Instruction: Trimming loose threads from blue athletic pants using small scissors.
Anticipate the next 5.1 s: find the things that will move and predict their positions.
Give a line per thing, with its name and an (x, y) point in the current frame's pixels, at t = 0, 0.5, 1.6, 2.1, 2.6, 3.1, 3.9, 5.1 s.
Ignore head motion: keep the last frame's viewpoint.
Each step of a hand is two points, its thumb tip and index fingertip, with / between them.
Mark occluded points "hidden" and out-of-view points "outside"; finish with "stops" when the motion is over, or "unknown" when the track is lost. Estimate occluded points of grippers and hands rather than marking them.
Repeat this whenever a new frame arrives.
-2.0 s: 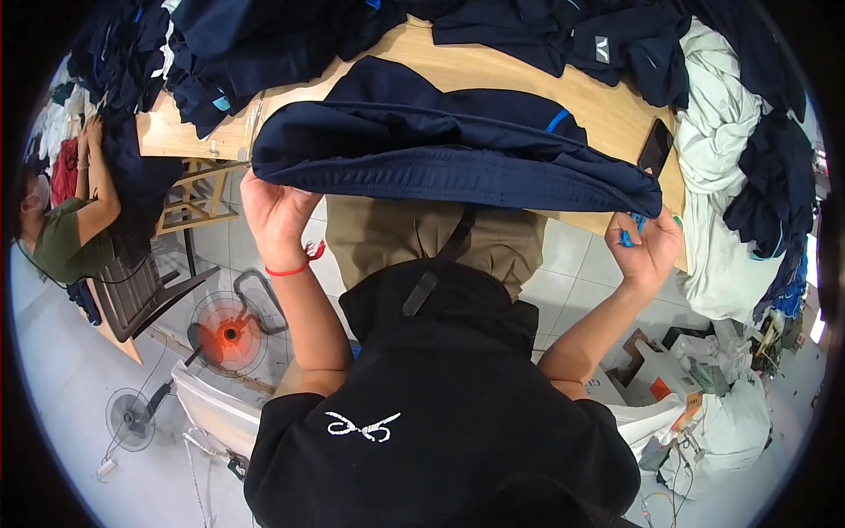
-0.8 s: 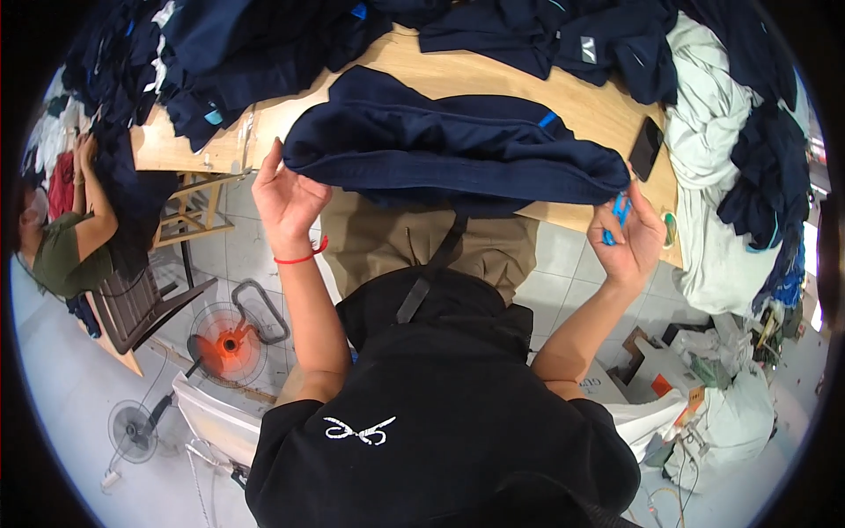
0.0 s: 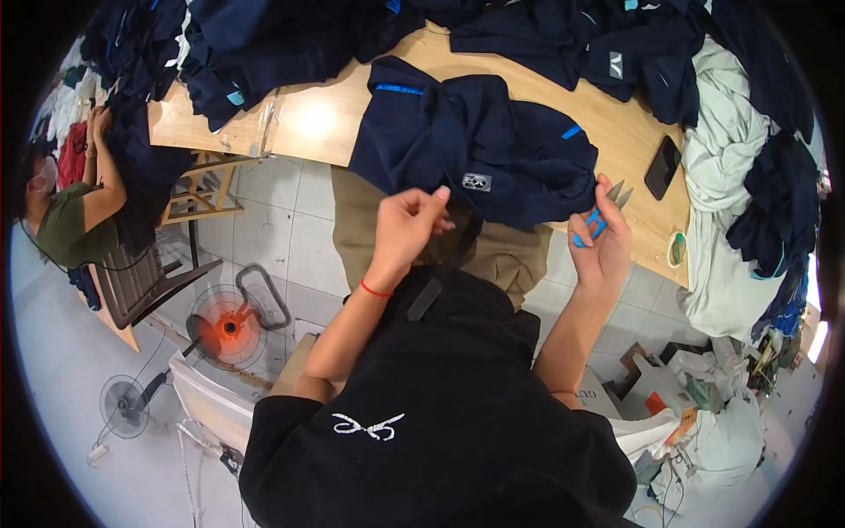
navy athletic pants with blue trim: (469, 148) (473, 144) (478, 144) (477, 146) (477, 147) (476, 147) (483, 150) (462, 119)
small blue-handled thread scissors: (602, 214) (619, 215) (533, 242) (529, 241) (542, 235) (530, 241) (558, 250) (679, 153)
left hand: (447, 189)/(445, 210) (452, 164)/(465, 151) (484, 227)/(473, 154) (485, 230)/(466, 172) (483, 223)/(463, 153) (480, 221)/(457, 148) (473, 200)/(499, 166) outside
right hand: (603, 190)/(599, 176) (602, 202)/(601, 188) (503, 239)/(530, 227) (498, 237)/(526, 226) (510, 227)/(536, 221) (495, 236)/(526, 228) (529, 236)/(530, 226) (656, 123)/(655, 113)

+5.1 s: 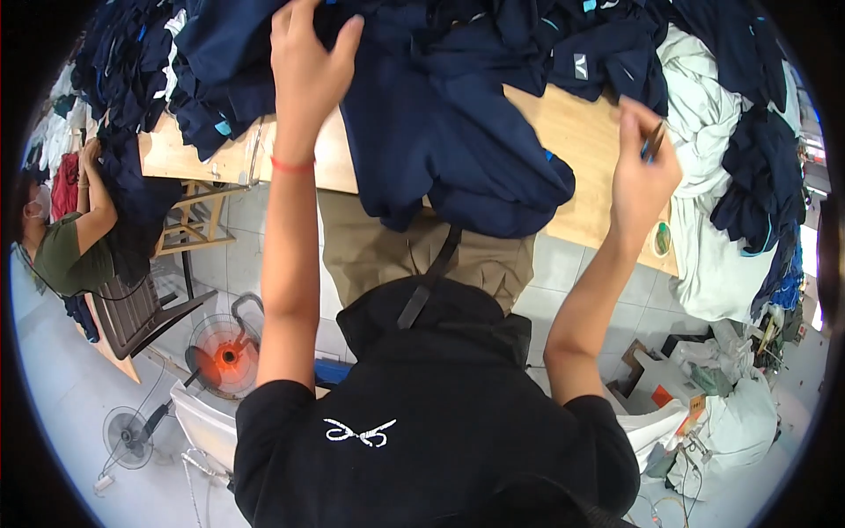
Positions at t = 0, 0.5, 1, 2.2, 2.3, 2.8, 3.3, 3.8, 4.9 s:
small blue-handled thread scissors: (652, 143) (650, 181) (647, 208) (659, 176) (652, 181) (548, 180) (616, 188) (587, 190) (577, 204)
left hand: (353, 18)/outside (314, 148)/(324, 158) (320, 133)/(302, 119) (294, 100)/(298, 90) (318, 114)/(314, 101) (341, 168)/(341, 161) (374, 173)/(373, 171) (267, 152)/(268, 147) (387, 134)/(372, 132)
right hand: (627, 116)/(625, 107) (585, 196)/(588, 202) (632, 189)/(633, 187) (641, 150)/(642, 144) (635, 158)/(636, 151) (524, 167)/(531, 152) (600, 174)/(602, 170) (570, 182)/(573, 181) (552, 190)/(552, 184)

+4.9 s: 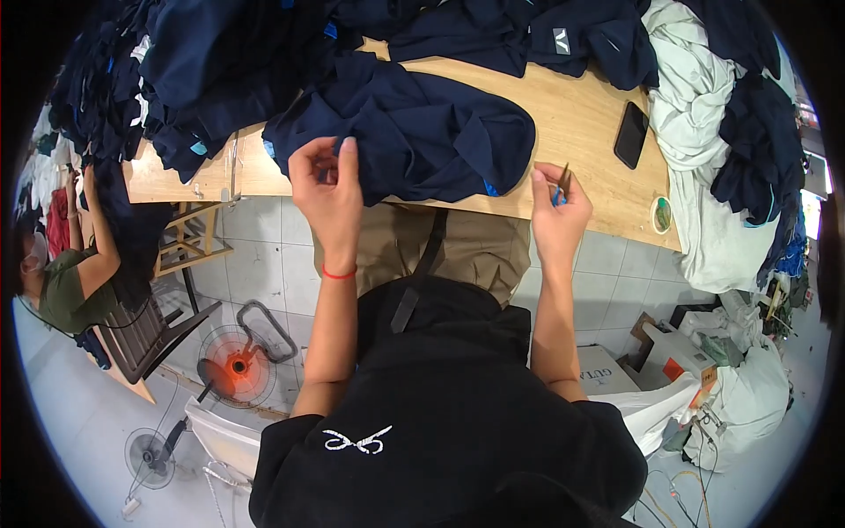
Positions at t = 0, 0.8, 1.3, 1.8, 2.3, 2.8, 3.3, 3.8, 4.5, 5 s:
navy athletic pants with blue trim: (403, 132) (399, 133) (410, 135) (425, 141) (414, 136) (418, 137) (415, 132) (414, 132) (427, 140) (438, 135)
small blue-handled thread scissors: (561, 187) (556, 157) (578, 209) (613, 211) (618, 190) (623, 190) (660, 189) (560, 179) (553, 176) (607, 181)
left hand: (353, 139)/(338, 139) (342, 176)/(341, 169) (338, 178)/(323, 162) (342, 192)/(313, 165) (333, 169)/(340, 197) (310, 162)/(326, 186) (303, 147)/(292, 143) (320, 139)/(312, 144) (419, 233)/(409, 200) (431, 212)/(420, 202)
right hand: (533, 175)/(534, 169) (528, 147)/(533, 137) (576, 183)/(576, 184) (614, 188)/(623, 160) (604, 161)/(602, 169) (604, 164)/(598, 169) (647, 159)/(647, 145) (533, 168)/(527, 159) (520, 167)/(519, 160) (586, 151)/(587, 152)

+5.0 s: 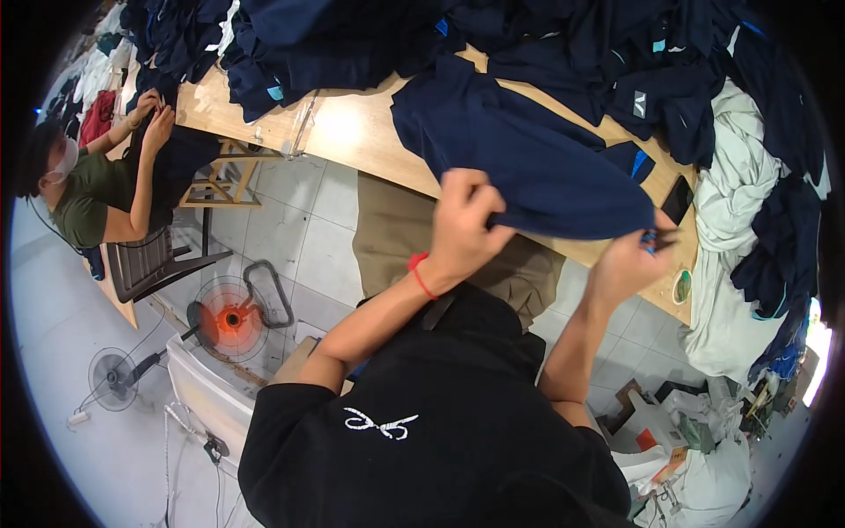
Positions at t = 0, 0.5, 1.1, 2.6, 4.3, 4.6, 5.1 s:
navy athletic pants with blue trim: (522, 156) (500, 153) (504, 156) (602, 198) hidden hidden hidden
small blue-handled thread scissors: (656, 240) (603, 231) (651, 239) (687, 190) (645, 228) (638, 242) (621, 229)
navy athletic pants with blue trim: hidden hidden hidden hidden (416, 123) (505, 161) (537, 144)
left hand: (492, 225)/(487, 212) (397, 179)/(375, 155) (405, 197)/(415, 164) (459, 225)/(436, 136) (220, 151)/(289, 54) (437, 111)/(406, 68) (482, 109)/(492, 85)
right hand: (645, 209)/(646, 210) (598, 208)/(598, 200) (632, 225)/(637, 204) (670, 189)/(664, 170) (641, 203)/(632, 195) (631, 221)/(624, 215) (614, 210)/(604, 205)

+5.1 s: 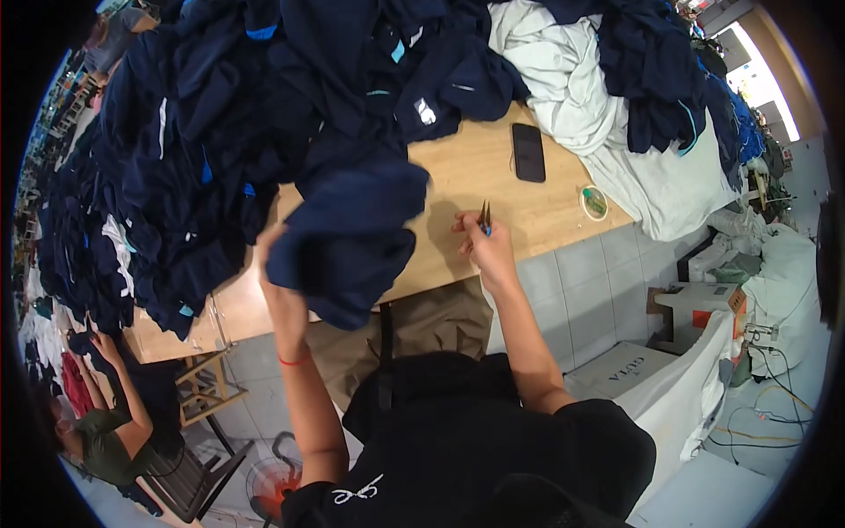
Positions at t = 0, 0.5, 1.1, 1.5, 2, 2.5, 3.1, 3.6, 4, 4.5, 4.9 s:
small blue-handled thread scissors: (485, 222) (468, 231) (407, 266) (445, 241) (441, 246) (444, 242) (428, 264) (427, 243) (418, 266) (416, 252) (420, 264)
navy athletic pants with blue trim: (346, 238) (346, 229) (345, 240) (345, 236) (353, 252) (354, 250) (357, 248) (365, 251) (359, 255) (367, 258) (373, 256)
left hand: (291, 250)/(288, 225) (332, 283)/(311, 266) (320, 301)/(305, 284) (356, 294)/(347, 293) (359, 297)/(352, 285) (360, 297)/(350, 270) (350, 277)/(347, 271) (382, 294)/(377, 294) (327, 268)/(338, 298) (372, 294)/(371, 277) (378, 290)/(379, 282)
right hand: (466, 215)/(457, 217) (445, 230)/(441, 229) (393, 277)/(397, 262) (419, 235)/(423, 235) (422, 237)/(419, 237) (420, 237)/(416, 231) (403, 257)/(410, 257) (398, 246)/(400, 242) (388, 291)/(383, 255) (390, 266)/(384, 237) (396, 263)/(395, 251)

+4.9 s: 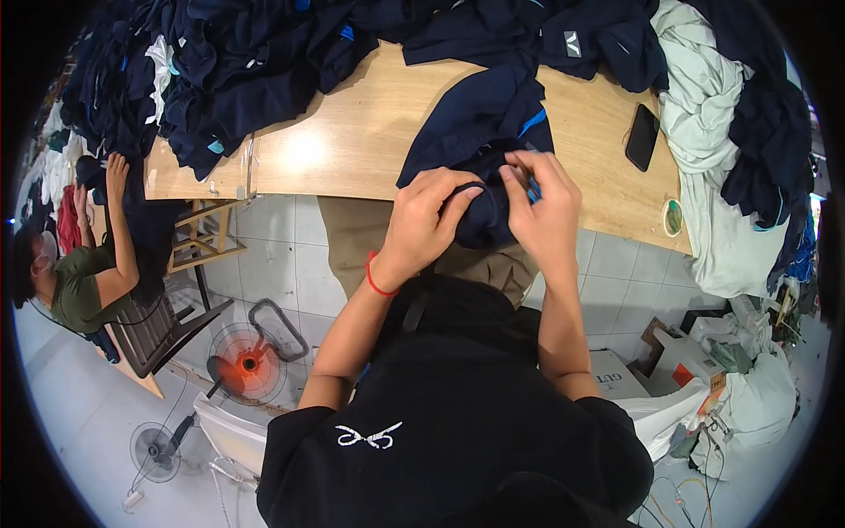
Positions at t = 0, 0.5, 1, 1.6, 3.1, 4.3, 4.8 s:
small blue-handled thread scissors: (528, 185) (539, 205) (533, 220) (534, 214) (520, 179) (545, 151) (573, 153)
navy athletic pants with blue trim: (482, 152) (480, 156) (476, 156) (475, 154) (455, 158) (440, 154) (467, 142)
left hand: (469, 191)/(475, 183) (475, 209)/(471, 197) (476, 214)/(469, 198) (465, 204)/(460, 193) (458, 184)/(456, 170) (376, 143)/(374, 132) (427, 151)/(412, 122)
right hand: (502, 172)/(508, 159) (496, 193)/(494, 179) (501, 197)/(507, 197) (495, 193)/(495, 179) (479, 171)/(481, 170) (509, 157)/(516, 155) (540, 134)/(551, 143)

